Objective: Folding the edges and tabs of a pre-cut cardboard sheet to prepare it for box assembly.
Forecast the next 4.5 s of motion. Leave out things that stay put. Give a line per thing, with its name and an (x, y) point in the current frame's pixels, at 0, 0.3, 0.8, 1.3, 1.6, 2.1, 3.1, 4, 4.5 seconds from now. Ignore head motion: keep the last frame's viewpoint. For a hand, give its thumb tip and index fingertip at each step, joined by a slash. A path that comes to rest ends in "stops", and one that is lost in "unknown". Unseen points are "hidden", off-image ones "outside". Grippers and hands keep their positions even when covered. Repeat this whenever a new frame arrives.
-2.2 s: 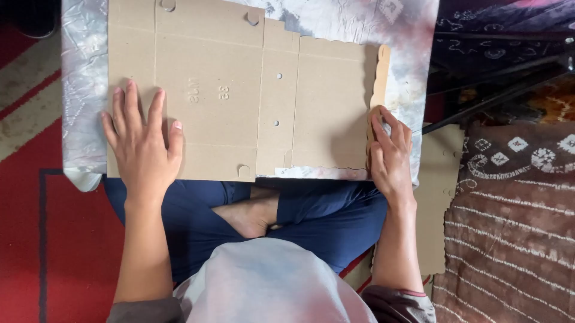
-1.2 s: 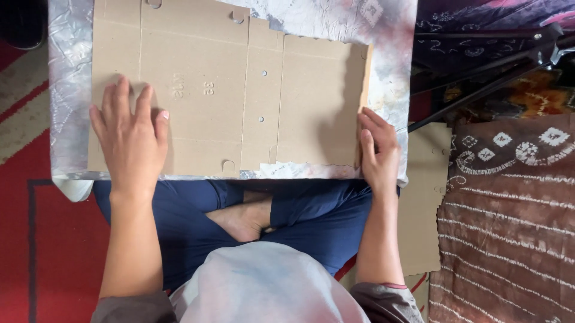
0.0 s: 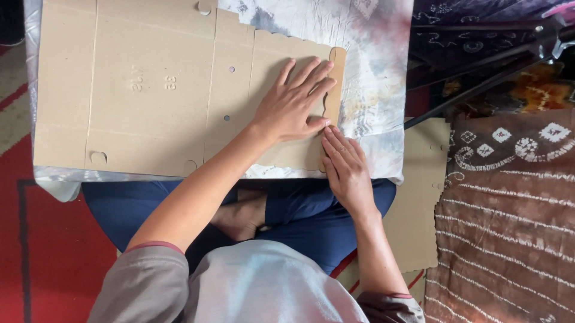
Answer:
left hand: (329, 120)/(334, 79) (325, 126)/(332, 74) (325, 125)/(331, 78) (324, 127)/(331, 76) (324, 128)/(330, 76) (325, 127)/(331, 76) (283, 132)/(277, 88) (256, 132)/(247, 86) (256, 133)/(246, 88)
right hand: (325, 157)/(321, 138) (335, 114)/(336, 90) (331, 113)/(336, 83) (331, 147)/(332, 118) (340, 98)/(338, 70) (338, 85)/(337, 60) (335, 117)/(334, 92) (326, 165)/(329, 139) (341, 82)/(340, 56)

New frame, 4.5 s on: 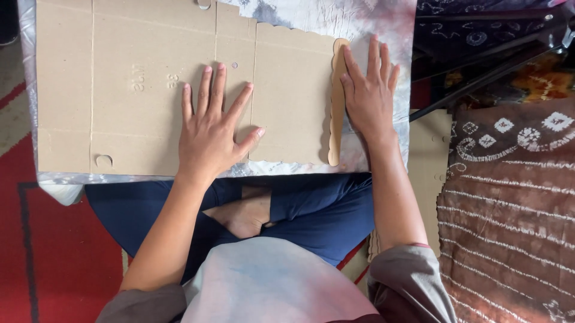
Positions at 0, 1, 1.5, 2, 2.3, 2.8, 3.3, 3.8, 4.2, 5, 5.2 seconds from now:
right hand: (346, 74)/(345, 47) (336, 134)/(338, 109) (340, 72)/(344, 44) (323, 139)/(334, 85) (324, 163)/(333, 99) (323, 120)/(336, 55) (324, 134)/(338, 75) (325, 173)/(333, 127) (330, 126)/(335, 87) (332, 105)/(344, 59) (329, 131)/(341, 83)

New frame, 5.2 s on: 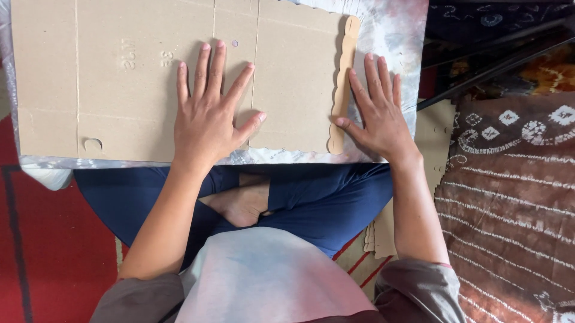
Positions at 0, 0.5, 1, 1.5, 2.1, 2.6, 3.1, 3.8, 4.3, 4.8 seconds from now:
right hand: (335, 120)/(350, 68) (333, 136)/(346, 86) (341, 64)/(354, 19) (336, 127)/(347, 81) (341, 99)/(351, 58) (349, 54)/(352, 20) (340, 128)/(347, 91) (346, 58)/(351, 23) (333, 111)/(341, 75) (338, 133)/(342, 103)

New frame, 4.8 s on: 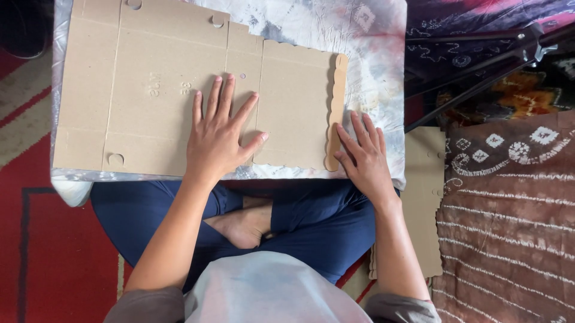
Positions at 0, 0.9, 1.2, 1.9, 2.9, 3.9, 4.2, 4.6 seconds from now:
right hand: (332, 152)/(335, 126) (344, 65)/(339, 49) (334, 112)/(338, 87) (310, 148)/(333, 108) (308, 168)/(332, 123) (317, 99)/(336, 65) (334, 85)/(337, 57) (336, 136)/(344, 95)

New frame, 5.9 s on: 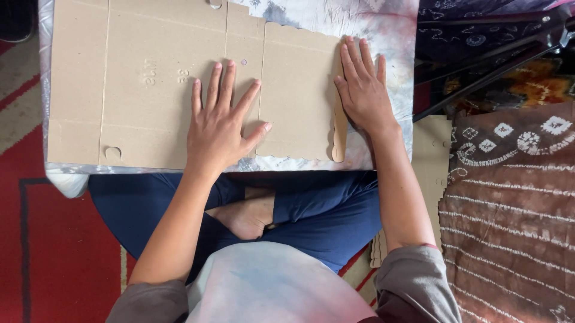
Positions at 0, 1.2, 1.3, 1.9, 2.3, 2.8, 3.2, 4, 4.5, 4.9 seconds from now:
pre-cut brown cardboard sheet: (205, 79) (204, 79) (204, 79) (207, 80) (207, 79) (208, 80) (208, 80) (206, 79) (201, 96) (205, 98)
left hand: (268, 124)/(259, 79) (267, 125)/(259, 80) (268, 125)/(259, 80) (265, 125)/(259, 88) (263, 135)/(270, 130) (280, 159)/(284, 142) (282, 146)/(281, 143) (265, 133)/(285, 128) (265, 140)/(284, 124) (276, 135)/(291, 115)
right hand: (338, 75)/(343, 44) (318, 169)/(336, 134) (321, 172)/(335, 139) (354, 125)/(349, 104) (354, 129)/(351, 118) (334, 166)/(339, 145) (346, 149)/(343, 144) (335, 138)/(338, 136) (336, 130)/(337, 130) (333, 108)/(338, 105)

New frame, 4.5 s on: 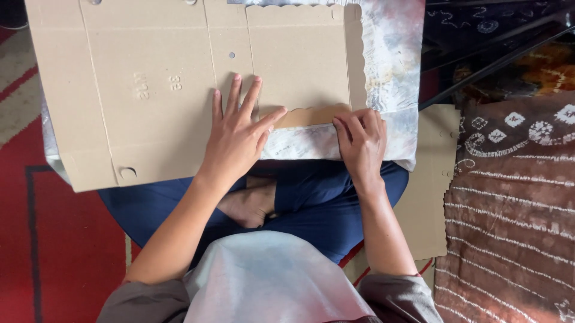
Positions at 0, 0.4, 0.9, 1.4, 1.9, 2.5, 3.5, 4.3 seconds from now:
pre-cut brown cardboard sheet: (199, 82) (203, 84) (216, 79) stops
left hand: (264, 127)/(284, 111) (277, 123)/(291, 102) (275, 144)/(285, 115) (276, 144)/(285, 113) (276, 144)/(286, 114) (274, 144)/(284, 114) (268, 133)/(279, 112) (269, 133)/(281, 110)
right hand: (338, 117)/(339, 117) (335, 95)/(341, 91) (328, 97)/(338, 90) (287, 111)/(304, 90) (338, 98)/(354, 81) (343, 99)/(367, 77) (320, 102)/(369, 59) (321, 101)/(371, 52)

